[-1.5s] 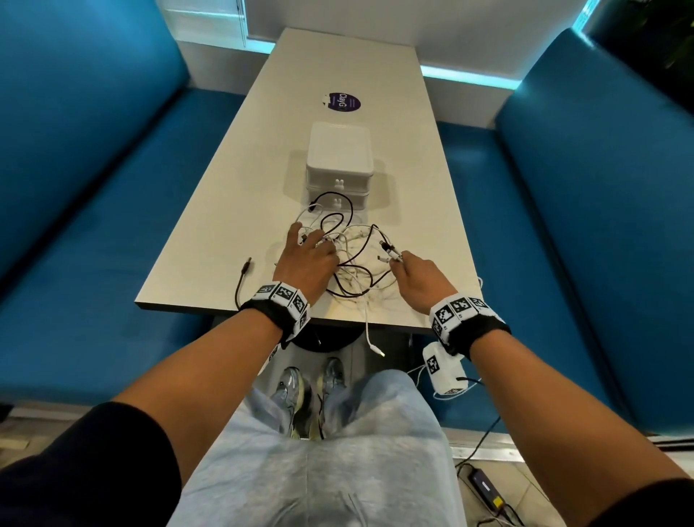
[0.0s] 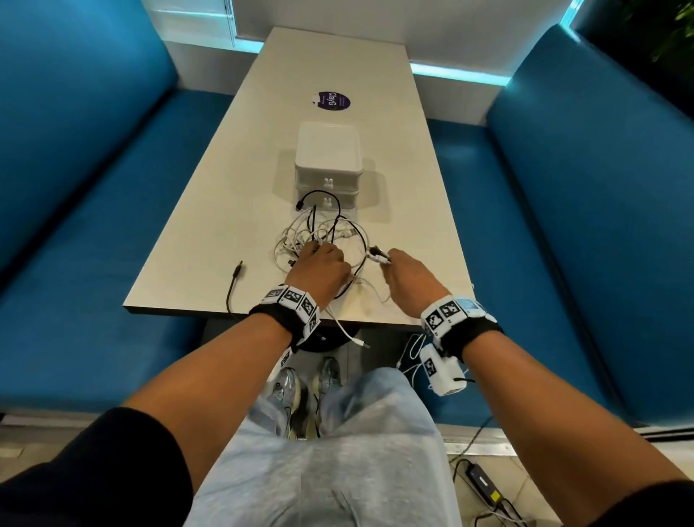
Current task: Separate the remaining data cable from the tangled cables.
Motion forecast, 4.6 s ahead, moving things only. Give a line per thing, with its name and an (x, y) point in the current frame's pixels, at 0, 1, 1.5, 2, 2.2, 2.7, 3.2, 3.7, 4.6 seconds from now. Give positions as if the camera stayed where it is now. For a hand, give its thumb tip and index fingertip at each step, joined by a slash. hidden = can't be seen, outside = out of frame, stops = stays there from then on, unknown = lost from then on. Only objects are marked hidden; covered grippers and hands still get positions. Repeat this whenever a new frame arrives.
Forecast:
bunch of mostly white data cables: (381, 256) (391, 272) (375, 254) (365, 266) (366, 262) (406, 253) (390, 258) (428, 265) (367, 258)
left hand: (349, 273)/(341, 276) (329, 277)/(328, 275) (336, 277)/(337, 278) (345, 271)/(340, 269) (328, 267)/(325, 267) (330, 269)/(320, 251) (328, 274)/(338, 267) (323, 272)/(322, 270) (342, 270)/(343, 263)
right hand: (386, 266)/(388, 271) (397, 277)/(405, 277) (374, 261)/(379, 263) (372, 278)/(365, 277) (375, 270)/(366, 270) (411, 261)/(400, 265) (395, 267)/(389, 267) (433, 274)/(419, 282) (367, 269)/(367, 268)

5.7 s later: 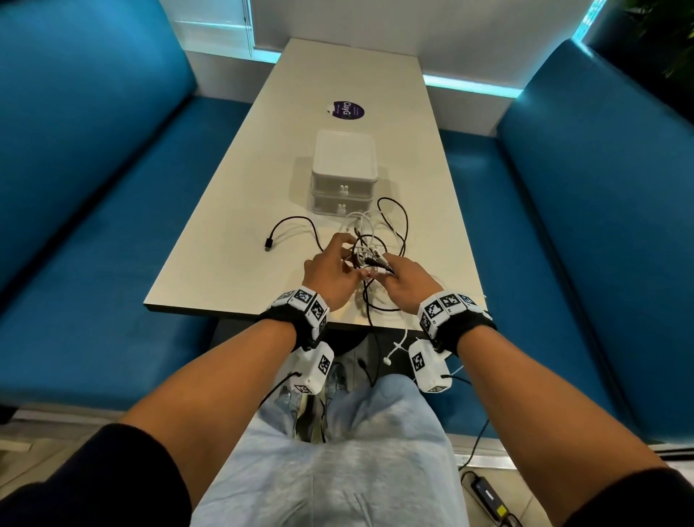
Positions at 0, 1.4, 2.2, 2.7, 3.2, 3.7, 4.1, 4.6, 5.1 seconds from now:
tangle of black and white cables: (364, 250) (358, 264) (345, 255) (356, 261) (355, 270) (355, 275) (350, 275) (354, 276) (349, 283)
bunch of mostly white data cables: (381, 266) (382, 269) (417, 268) (388, 270) (396, 252) (381, 267) (380, 269) stops
left hand: (367, 270)/(359, 244) (335, 264)/(346, 247) (341, 270)/(340, 258) (370, 284)/(350, 263) (367, 252)/(342, 269) (355, 249)/(344, 263) (345, 261)/(339, 263) (351, 278)/(338, 268) (350, 262)/(356, 265)
right hand: (375, 272)/(373, 271) (386, 280)/(380, 268) (414, 275)/(416, 272) (394, 280)/(381, 264) (393, 265)/(387, 265) (369, 278)/(372, 279) (374, 279)/(375, 276) (386, 282)/(380, 275) (388, 280)/(386, 274)

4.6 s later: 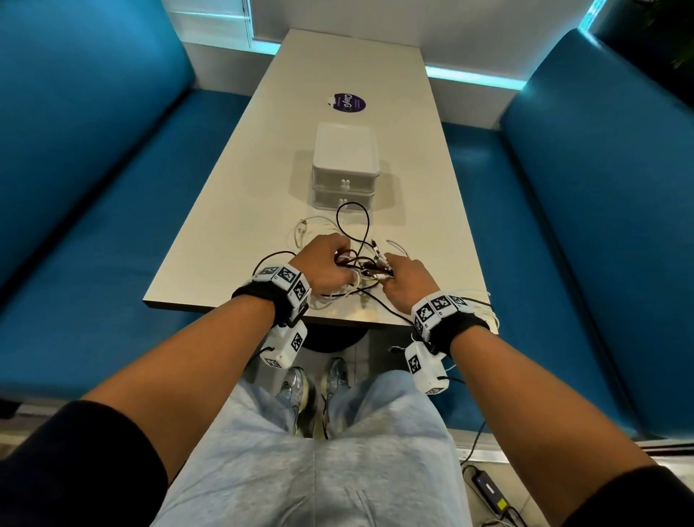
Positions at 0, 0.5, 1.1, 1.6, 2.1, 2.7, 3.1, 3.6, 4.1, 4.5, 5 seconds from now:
left hand: (353, 274)/(339, 264) (352, 258)/(358, 261) (335, 257)/(358, 257) (357, 264)/(350, 270) (360, 275)/(337, 263) (348, 271)/(326, 254) (353, 280)/(321, 258) (341, 284)/(321, 261) (327, 254)/(337, 242) (335, 244)/(318, 233) (351, 267)/(345, 246)
right hand: (388, 278)/(383, 270) (391, 277)/(389, 270) (395, 274)/(395, 263) (394, 280)/(395, 269) (392, 277)/(394, 268) (392, 279)/(394, 265) (392, 284)/(391, 270) (393, 283)/(393, 271) stops

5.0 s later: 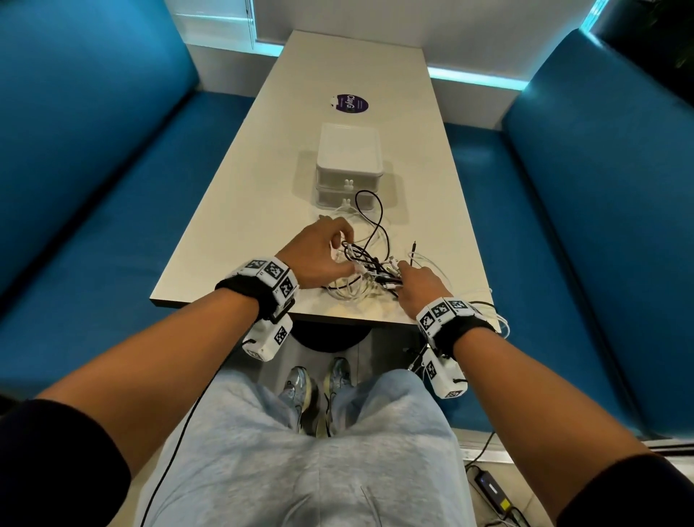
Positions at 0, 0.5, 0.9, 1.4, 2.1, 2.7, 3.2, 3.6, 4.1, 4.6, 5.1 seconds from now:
tangle of black and white cables: (360, 264) (358, 268) (368, 265) (349, 251) (337, 247) (336, 245) (340, 248) (350, 249) (355, 251) (338, 248) (345, 242)
bunch of mostly white data cables: (394, 278) (390, 282) (394, 268) (418, 268) (422, 248) (385, 259) (438, 246) (385, 260) (381, 253) (401, 247) (410, 248)
left hand: (355, 266)/(349, 245) (346, 239)/(342, 236) (374, 290)/(368, 230) (337, 277)/(341, 263) (359, 279)/(362, 270) (367, 262)/(362, 259) (335, 265)/(328, 251) (352, 261)/(344, 258) (349, 263)/(346, 250) (304, 261)/(315, 216) (321, 257)/(350, 245)
right hand: (401, 287)/(401, 271) (398, 289)/(399, 277) (397, 278)/(398, 266) (412, 274)/(403, 272) (418, 249)/(413, 255) (373, 264)/(383, 274) (437, 253)/(429, 260) (400, 265)/(393, 257) (388, 263)/(389, 260) (396, 252)/(405, 258) (407, 255)/(413, 260)

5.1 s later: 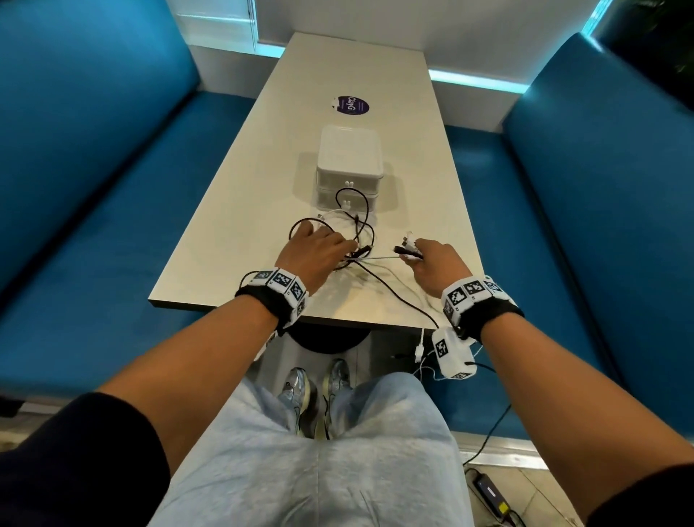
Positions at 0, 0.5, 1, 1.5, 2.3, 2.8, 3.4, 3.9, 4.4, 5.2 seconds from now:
tangle of black and white cables: (345, 243) (344, 248) (330, 240) (333, 240) (340, 242) (336, 244) (318, 246) (308, 237) (307, 245) (296, 241)
bunch of mostly white data cables: (410, 250) (418, 258) (436, 257) (408, 246) (399, 257) (411, 260) (447, 260) (447, 265) (430, 278) (420, 267)
black data cable: hidden hidden hidden hidden hidden hidden (330, 202) (328, 199) (329, 199) (343, 225)
left hand: (320, 258)/(350, 247) (324, 270)/(333, 241) (340, 264)/(348, 261) (358, 271)/(348, 271) (342, 273)/(345, 262) (341, 263)/(337, 265) (316, 261)/(314, 262) (333, 263)/(333, 255) (371, 338)/(375, 328) (361, 249)/(334, 268)
right hand: (406, 258)/(413, 262) (423, 268)/(424, 268) (434, 264)/(441, 270) (416, 260)/(414, 231) (411, 267)/(402, 258) (423, 266)/(416, 251) (458, 271)/(453, 267) (452, 275)/(451, 279) (430, 298)/(430, 300) (418, 288)/(415, 291)

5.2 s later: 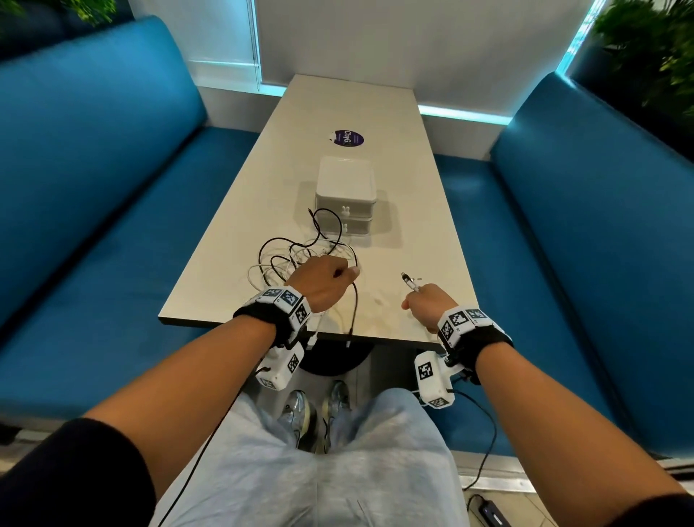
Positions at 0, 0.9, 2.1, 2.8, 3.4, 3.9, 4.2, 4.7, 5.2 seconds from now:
tangle of black and white cables: (297, 261) (295, 262) (299, 263) (312, 262) (310, 261) (311, 266) (311, 266) (316, 264) (320, 261)
bunch of mostly white data cables: (412, 284) (417, 272) (400, 252) (434, 256) (420, 256) (373, 271) (359, 280) (397, 281) (391, 264)
black data cable: (340, 246) (358, 267) (361, 268) (381, 278) (376, 285) (366, 296) (363, 298) (371, 292) (364, 284)
left hand: (356, 267)/(332, 285) (398, 285)/(385, 296) (357, 292)/(354, 280) (335, 294)/(343, 275) (356, 335)/(347, 275) (372, 314)/(351, 283) (358, 307)/(356, 283) (336, 294)/(345, 286) (342, 284)/(338, 285)
right hand: (411, 303)/(409, 306) (411, 287)/(401, 296) (391, 257)/(380, 266) (437, 265)/(435, 273) (416, 258)/(416, 271) (366, 276)/(366, 288) (350, 284)/(354, 298) (411, 286)/(411, 285) (399, 277)/(402, 272)

